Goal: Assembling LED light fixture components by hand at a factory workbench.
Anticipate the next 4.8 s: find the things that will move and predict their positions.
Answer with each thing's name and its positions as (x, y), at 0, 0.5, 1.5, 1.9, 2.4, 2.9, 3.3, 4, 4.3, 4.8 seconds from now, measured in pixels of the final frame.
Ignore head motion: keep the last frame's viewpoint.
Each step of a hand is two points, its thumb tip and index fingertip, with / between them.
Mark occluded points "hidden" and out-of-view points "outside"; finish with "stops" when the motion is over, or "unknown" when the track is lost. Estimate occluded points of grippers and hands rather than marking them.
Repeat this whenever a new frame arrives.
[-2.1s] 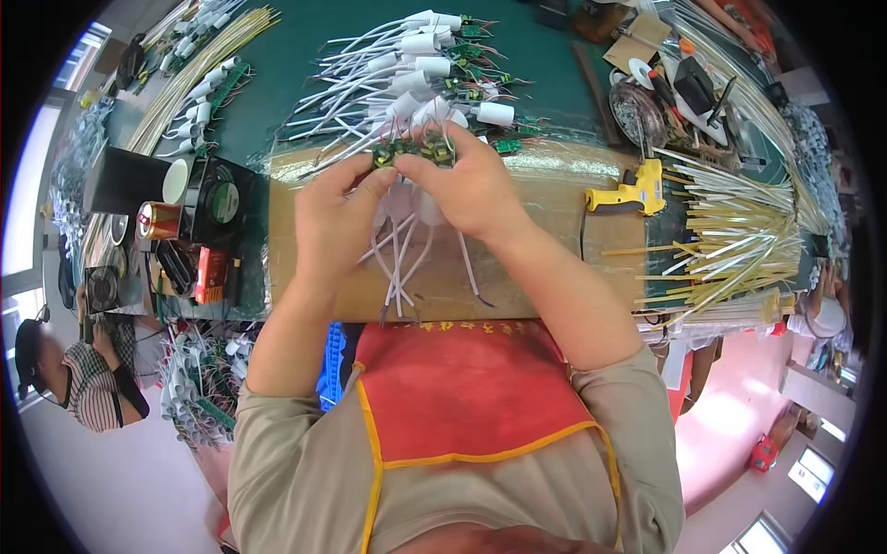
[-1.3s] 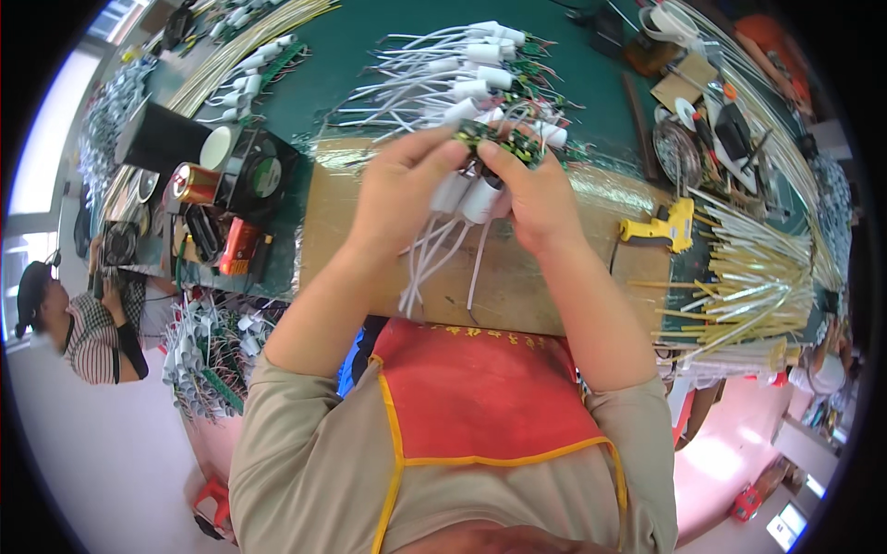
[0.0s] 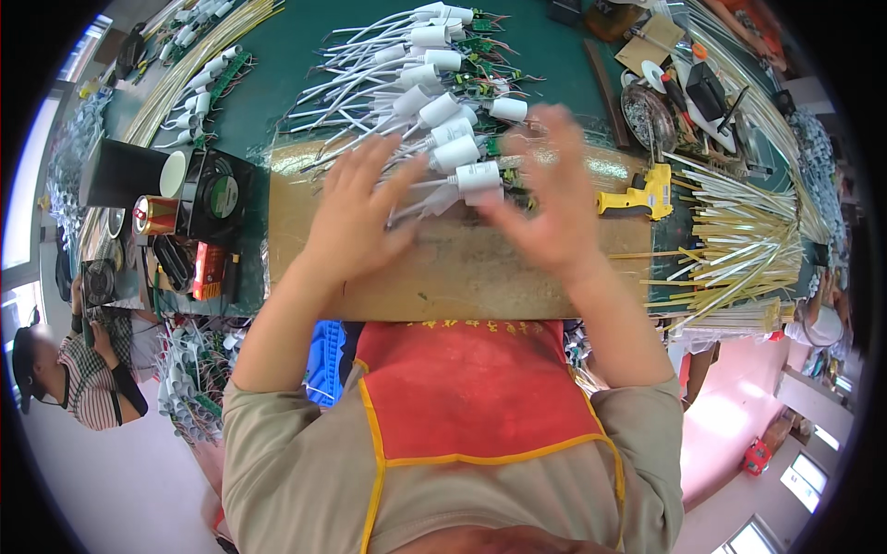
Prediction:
bunch of white lamp sockets with small circuit boards: (464, 159) (434, 126) (445, 135) stops
green circuit board strip with white sockets: (212, 97) (212, 97) (213, 82) (223, 81) (221, 90) (185, 74) (215, 66) (479, 195) (482, 194) (465, 193)
left hand: (408, 217)/(426, 160) (372, 165)/(403, 147) (199, 140)/(206, 140) (229, 100)/(222, 92) (228, 111)/(226, 100) (195, 75)/(189, 73) (219, 48)/(222, 30) (463, 255)/(467, 227) (464, 260)/(469, 244) (456, 278)/(464, 248)
right hand: (495, 197)/(515, 130) (467, 187)/(437, 154) (467, 282)/(455, 249) (468, 278)/(457, 247) (465, 275)/(456, 247) (464, 272)/(456, 244) (471, 265)/(467, 232) (603, 202)/(612, 171) (491, 283)/(478, 239) (482, 278)/(494, 265)

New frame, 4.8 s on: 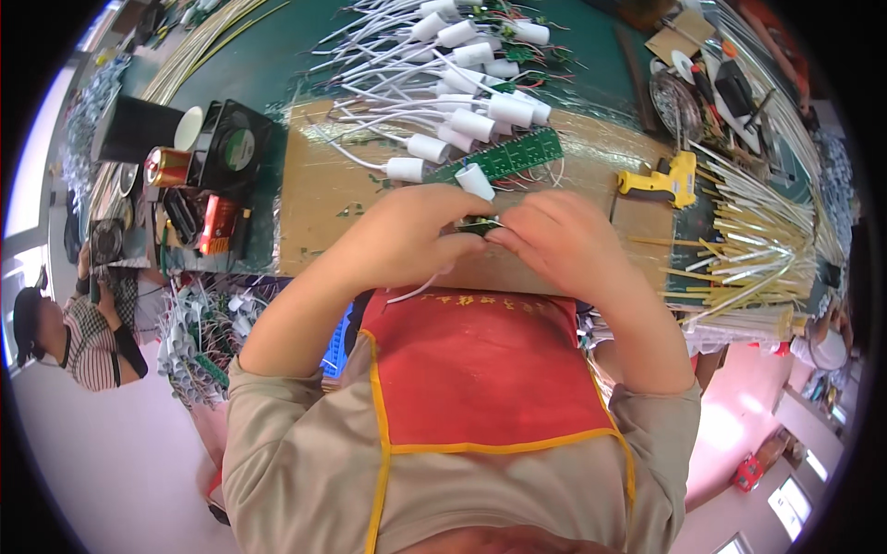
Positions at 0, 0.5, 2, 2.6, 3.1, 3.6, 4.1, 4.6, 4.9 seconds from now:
green circuit board strip with white sockets: (492, 155) (506, 156) (472, 171) (491, 162) (506, 161) (451, 119) (265, 145) (462, 135) (470, 154)
white lamp socket with small green board: (471, 226) (435, 212) (439, 96) outside hidden hidden hidden hidden hidden
left hand: (476, 241)/(486, 212) (446, 199)/(452, 180) (458, 111)/(450, 60) outside (424, 182)/(458, 147) (378, 151)/(363, 120) (321, 36)/(408, 10) (380, 94)/(417, 110) (441, 146)/(448, 124)
right hand: (503, 243)/(516, 231) (560, 186)/(558, 163) (472, 78)/(472, 73) (549, 147)/(555, 136) (555, 133)/(549, 146) (561, 90)/(550, 114) (538, 75)/(532, 27) (517, 119)/(501, 117) (501, 142)/(478, 123)

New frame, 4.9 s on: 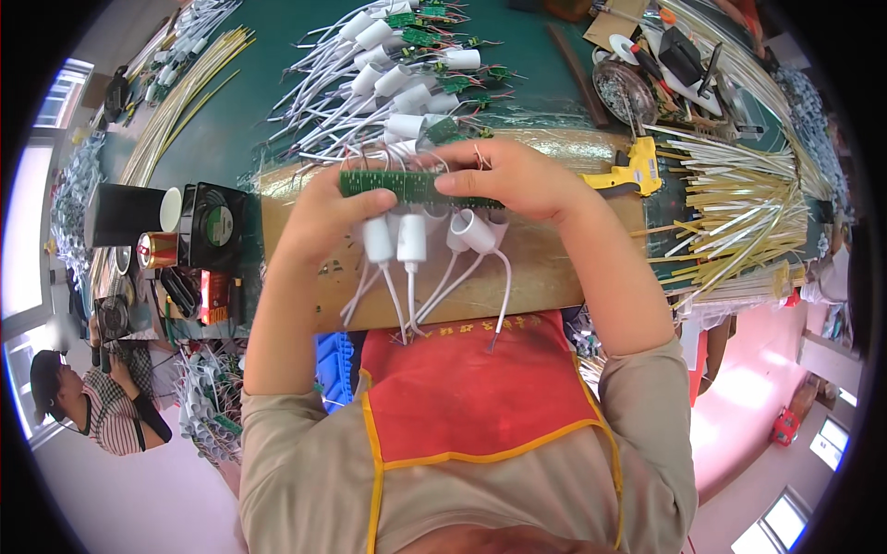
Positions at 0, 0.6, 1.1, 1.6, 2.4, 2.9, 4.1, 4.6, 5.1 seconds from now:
green circuit board strip with white sockets: (419, 197) (428, 201) (431, 205) (432, 216) (435, 215) (434, 211) (420, 173) (391, 175) (393, 171)
left hand: (389, 197)/(394, 171) (411, 204)/(411, 192) (406, 205)/(406, 198) (412, 214)/(414, 199) (421, 217)/(420, 202) (411, 212)/(412, 195) (390, 184)/(389, 171) (416, 199)/(407, 179) (425, 210)/(425, 190)
right hand: (439, 183)/(418, 167) (473, 121)/(468, 141) (480, 169)/(469, 174) (409, 206)/(423, 172) (333, 163)/(372, 142) (339, 170)/(361, 150) (491, 142)/(486, 149) (438, 184)/(444, 175) (434, 196)/(433, 192)

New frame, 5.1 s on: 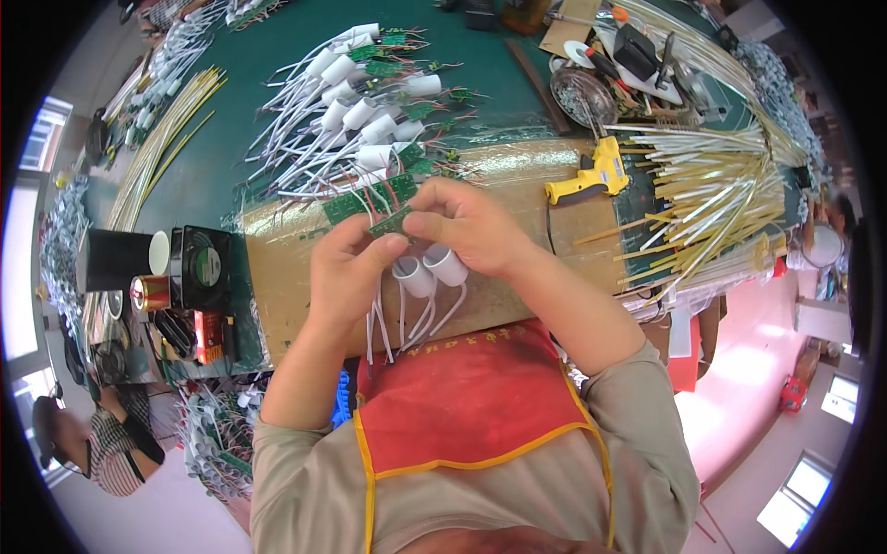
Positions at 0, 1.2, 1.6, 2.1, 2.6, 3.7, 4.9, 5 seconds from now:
green circuit board strip with white sockets: (369, 202) (362, 212) (374, 208) (375, 212) (394, 242) (408, 237) (403, 242) (401, 243)
white lamp socket with small green board: (405, 252) (368, 62) (372, 75) (361, 92) stops
left hand: (402, 236)/(400, 217) (375, 67)/(368, 44) (286, 137)/(282, 149) (344, 221)/(339, 219) (365, 242)/(360, 231) (404, 244)/(399, 217) stops
right hand: (409, 222)/(408, 218) (392, 218)/(404, 187) (391, 83)/(382, 83) (415, 202)/(425, 174) (420, 225)/(413, 210) (414, 224)/(416, 215) stops

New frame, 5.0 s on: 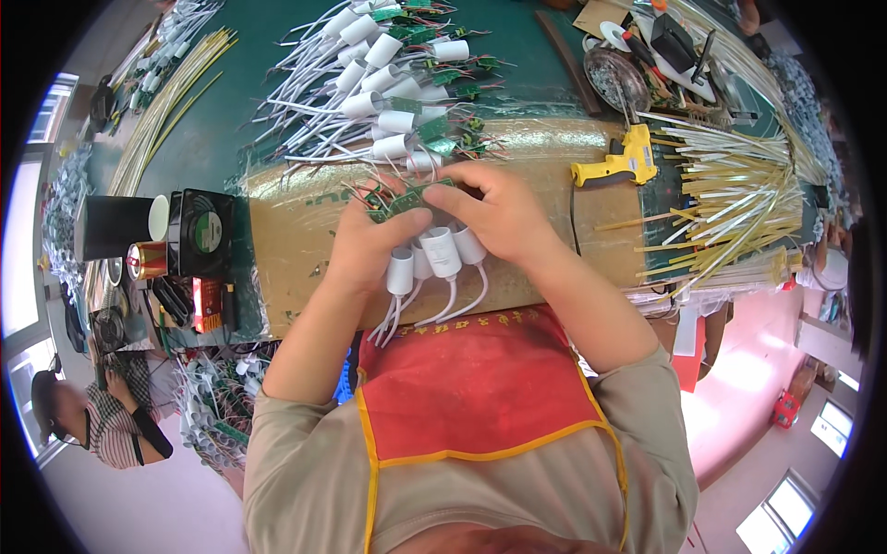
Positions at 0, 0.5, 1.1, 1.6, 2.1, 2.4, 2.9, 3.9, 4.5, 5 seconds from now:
green circuit board strip with white sockets: (419, 215) (409, 219) (412, 225) (408, 226) (418, 232) (430, 243) (171, 45) hidden hidden hidden
pile of wired white lamp sockets: (371, 83) (371, 83) (371, 83) (371, 83) (371, 83) (371, 83) (371, 83) (367, 65) stops
left hand: (421, 217)/(410, 190) (421, 225)/(415, 192) (415, 227)/(408, 198) (414, 228)/(414, 196) (443, 237)/(436, 202) (453, 247)/(450, 216) (218, 23)/(201, 0) (412, 137)/(404, 90) (374, 218)/(349, 166) (169, 449)/(160, 452)
right hand: (431, 200)/(434, 183) (439, 201)/(444, 197) (437, 200)/(435, 208) (442, 185)/(433, 187) (437, 192)/(429, 173) (412, 181)/(413, 168) (515, 189)/(516, 178) (426, 166)/(419, 154) (468, 227)/(457, 198) (485, 267)/(471, 249)

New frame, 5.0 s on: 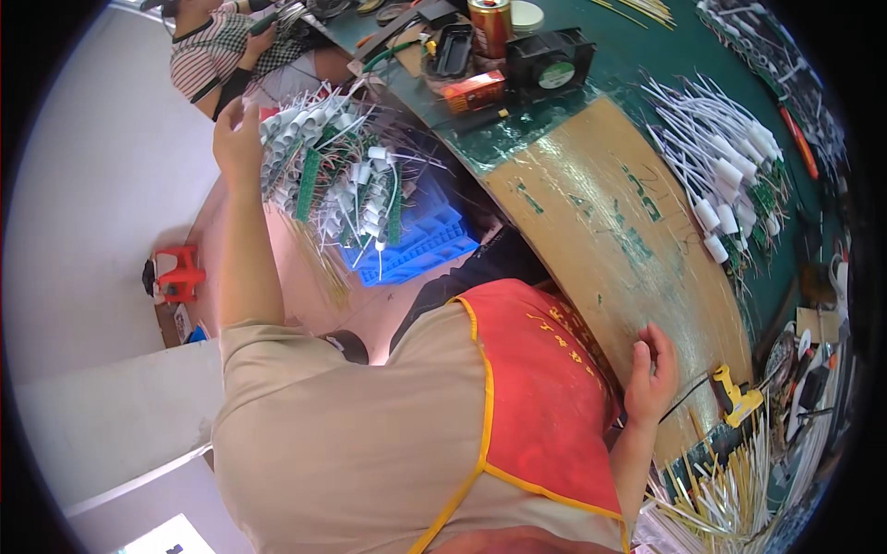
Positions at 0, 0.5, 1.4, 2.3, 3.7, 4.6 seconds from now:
long green circuit strip with a row of white sockets: (284, 136) (281, 138) (207, 82) (618, 239) (662, 285) (662, 285)
long green circuit strip with a row of white sockets: hidden hidden (300, 143) hidden (299, 131) (383, 79)
left hand: (258, 107)/(245, 100) (266, 171)/(262, 141) (185, 43)/(182, 48) (718, 217)/(709, 184) (292, 179)/(283, 162) outside
right hand: (644, 345)/(650, 327) (639, 345)/(644, 331) (631, 344)/(637, 331) (643, 349)/(653, 328) (646, 360)/(672, 332) (641, 360)/(663, 338)

